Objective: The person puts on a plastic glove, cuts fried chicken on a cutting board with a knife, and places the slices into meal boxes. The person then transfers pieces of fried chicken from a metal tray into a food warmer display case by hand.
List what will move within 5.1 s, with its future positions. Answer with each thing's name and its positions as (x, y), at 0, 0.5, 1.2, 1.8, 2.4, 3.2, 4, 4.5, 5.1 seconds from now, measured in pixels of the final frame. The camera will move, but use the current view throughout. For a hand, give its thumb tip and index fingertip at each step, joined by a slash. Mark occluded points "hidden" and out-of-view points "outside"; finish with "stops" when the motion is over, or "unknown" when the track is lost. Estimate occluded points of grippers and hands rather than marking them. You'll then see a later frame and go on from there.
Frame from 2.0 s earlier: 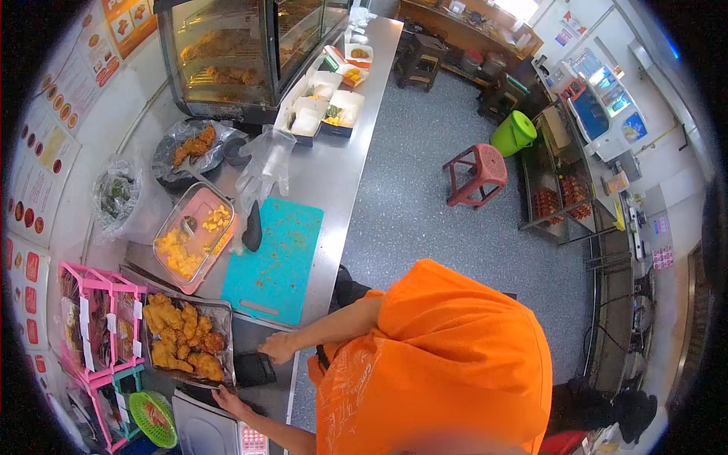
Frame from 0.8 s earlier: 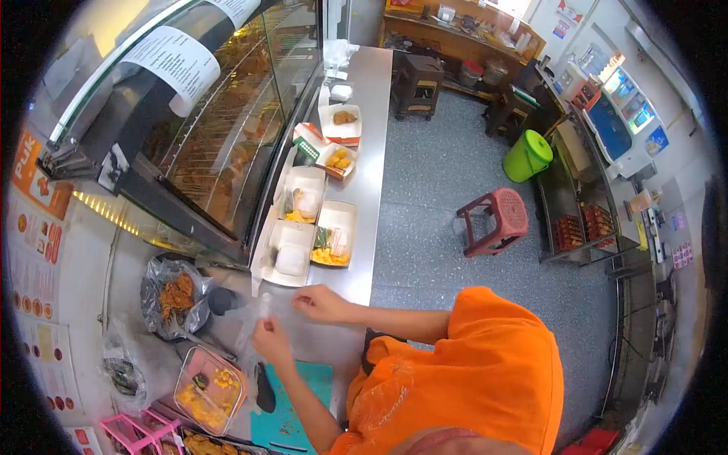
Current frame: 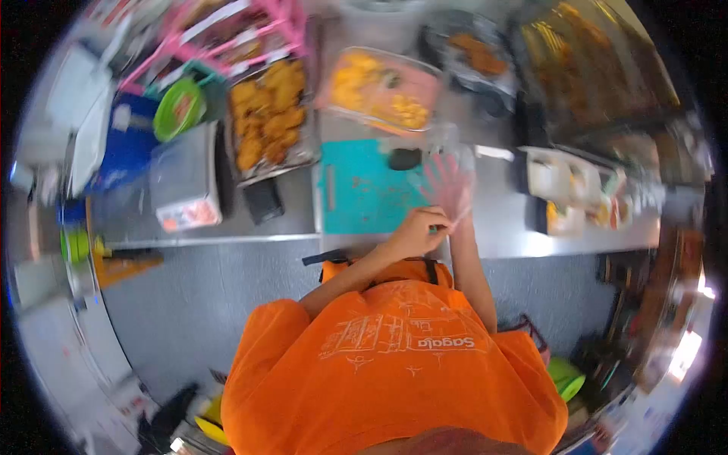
white-handled knife: (483, 151) (483, 151) (483, 151) (483, 151) (483, 151) (483, 151) (426, 193) (393, 198) (392, 197)
golden fried chicken piece: hidden (270, 122) (331, 159) (373, 193) stops
black stone pestle in plastic wrap: (405, 158) (405, 158) (405, 158) (405, 158) (415, 174) (463, 107) stops
teal cutting board: (373, 187) (373, 187) (373, 187) (383, 188) stops
left hand: (448, 232)/(449, 228) (294, 237)/(294, 230) (288, 231)/(288, 225) (325, 192)/(315, 177) (328, 207)/(321, 188) (330, 208)/(323, 189) (324, 187)/(321, 187) (354, 151)/(352, 156) (361, 134)/(360, 152)
right hand: (469, 170)/(442, 153) (287, 127)/(285, 106) (336, 165)/(339, 162) (431, 166)/(433, 144) (430, 189)/(433, 177) (477, 126)/(484, 115) (470, 208)/(472, 203) (410, 211)/(413, 206) (397, 209)/(402, 208)

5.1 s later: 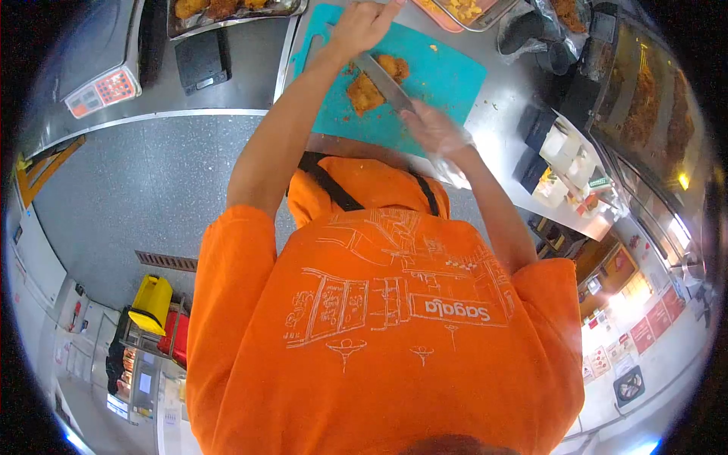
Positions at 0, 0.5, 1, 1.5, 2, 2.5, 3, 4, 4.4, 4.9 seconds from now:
white-handled knife: (389, 86) (411, 80) (402, 89) (394, 88) (401, 86) (389, 82) (393, 76) (359, 91) (358, 77) (351, 91)
left hand: (397, 2)/(379, 21) outside/(418, 10) (418, 6)/(400, 25) (413, 13)/(399, 19) (434, 17)/(426, 11) (418, 23)/(414, 19) (450, 6)/(432, 13) (396, 12)/(377, 23) outside/(379, 10) (383, 18)/(378, 14)
right hand: (405, 113)/(408, 110) (427, 109)/(429, 103) (415, 124)/(424, 118) (411, 121)/(418, 112) (421, 127)/(426, 120) (416, 130)/(419, 114) (416, 114)/(421, 107) (387, 136)/(390, 126) (376, 118)/(383, 111) (372, 138)/(377, 123)

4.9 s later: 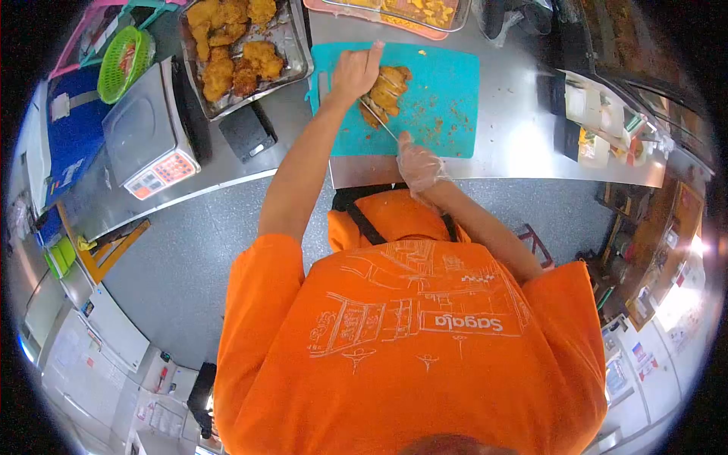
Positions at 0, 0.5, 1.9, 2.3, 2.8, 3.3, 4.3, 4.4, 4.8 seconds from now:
white-handled knife: (383, 124) (416, 100) (443, 70) stops
golden fried chicken piece: (386, 94) (386, 94) (535, 149) (609, 153) (606, 148) hidden hidden hidden hidden
long golden fried chicken piece: hidden hidden hidden hidden hidden hidden (213, 19) (210, 20) (325, 58)
left hand: (377, 52)/(373, 50) (258, 73)/(275, 82) (354, 206)/(351, 202) (405, 212)/(400, 209) (448, 196)/(442, 194) (503, 209)/(495, 199) (372, 249)/(372, 248) (353, 234)/(354, 232) (299, 212)/(301, 209)
right hand: (413, 157)/(412, 143) (447, 144)/(454, 135) (533, 147)/(520, 127) (613, 154)/(615, 153) (602, 163)/(602, 158) (531, 105)/(487, 78) (218, 21)/(230, 5) (207, 20)/(220, 6) (347, 55)/(356, 51)

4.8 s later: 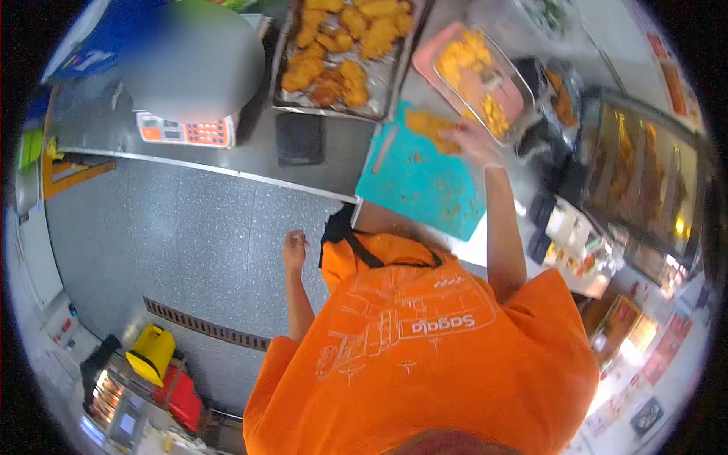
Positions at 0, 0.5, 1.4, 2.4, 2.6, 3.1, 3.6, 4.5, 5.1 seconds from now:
white-handled knife: (470, 164) (470, 164) (437, 205) (433, 196) (430, 193) (443, 192) (447, 182) (457, 178) (424, 195)
long golden fried chicken piece: (432, 130) (437, 186) stops
left hand: (300, 234)/(300, 232) (403, 201)/(404, 194) (486, 165)/(472, 166) (488, 160)/(473, 160) (483, 155)/(468, 155) (498, 163)/(479, 160) (502, 150)/(487, 147) (499, 143)/(491, 142) (470, 157)/(455, 157)
right hand: (442, 134)/(444, 132) (508, 217)/(518, 197) (466, 248)/(469, 232) (455, 236)/(459, 221) (452, 235)/(457, 218) (459, 238)/(466, 217) (463, 213)/(467, 207) (473, 218)/(476, 203) (435, 234)/(443, 219)

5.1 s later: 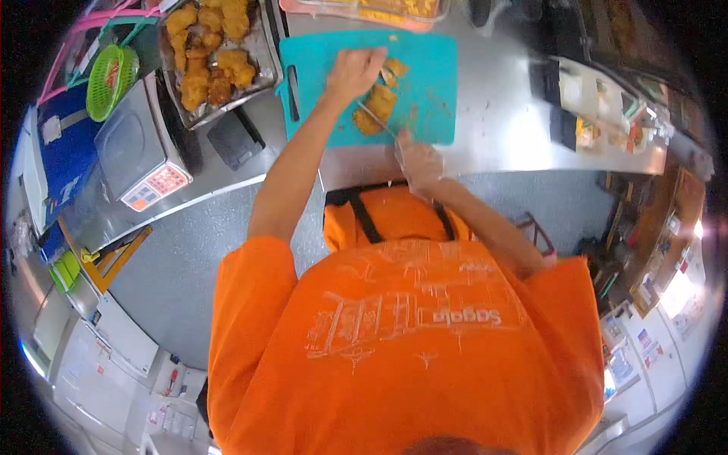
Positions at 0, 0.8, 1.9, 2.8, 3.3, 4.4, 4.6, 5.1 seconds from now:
white-handled knife: (380, 122) (373, 127) (441, 117) stops
long golden fried chicken piece: (377, 106) (377, 106) (377, 106) (370, 101) (385, 72) (623, 112) (623, 112) hidden
left hand: (385, 58)/(375, 68) (379, 62)/(375, 64) (289, 219)/(296, 223) (358, 248)/(362, 253) (341, 244)/(346, 250) (590, 192)/(585, 185) (582, 208)/(580, 203) (362, 178)/(360, 169)
right hand: (408, 160)/(409, 139) (403, 179)/(402, 151) (393, 103)/(409, 75) (368, 89)/(370, 59) (372, 76)/(369, 54) (622, 134)/(617, 126) (616, 132)/(595, 113) (409, 68)/(404, 52)

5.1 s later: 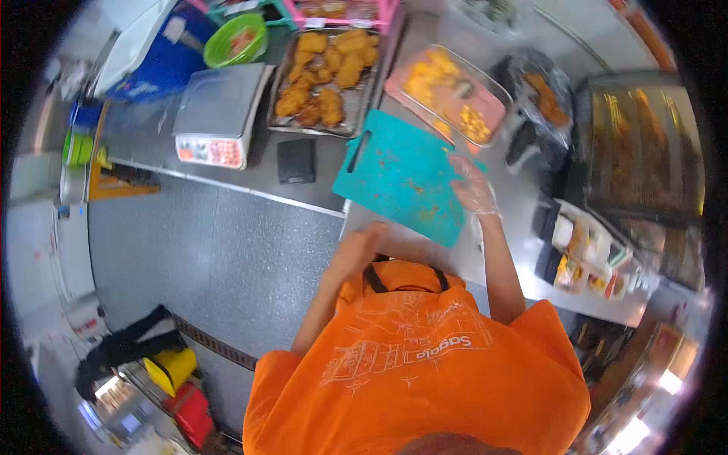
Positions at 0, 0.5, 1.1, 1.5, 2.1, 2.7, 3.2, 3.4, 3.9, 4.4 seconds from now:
white-handled knife: (469, 171) (469, 171) (469, 171) (469, 171) (470, 178) (446, 197) (432, 197) (428, 197) (439, 199) (436, 198)
dark brown fried chicken piece: (308, 114) (308, 114) (338, 92) (414, 153) (423, 179) stops
left hand: (382, 237)/(383, 231) (317, 282)/(316, 281) (313, 263)/(317, 263) (323, 267)/(326, 266) (336, 220)/(332, 220) (434, 142)/(429, 143) (453, 140)/(443, 147) (453, 142)/(445, 144) (457, 129)/(446, 144) (460, 140)/(454, 144)
right hand: (450, 175)/(451, 162) (314, 99)/(312, 89) (316, 86)/(318, 88) (410, 170)/(426, 173) (476, 226)/(483, 196) (470, 229)/(472, 223) (449, 222)/(452, 215) (448, 223)/(451, 217) (458, 226)/(461, 220) (453, 224)/(456, 213)

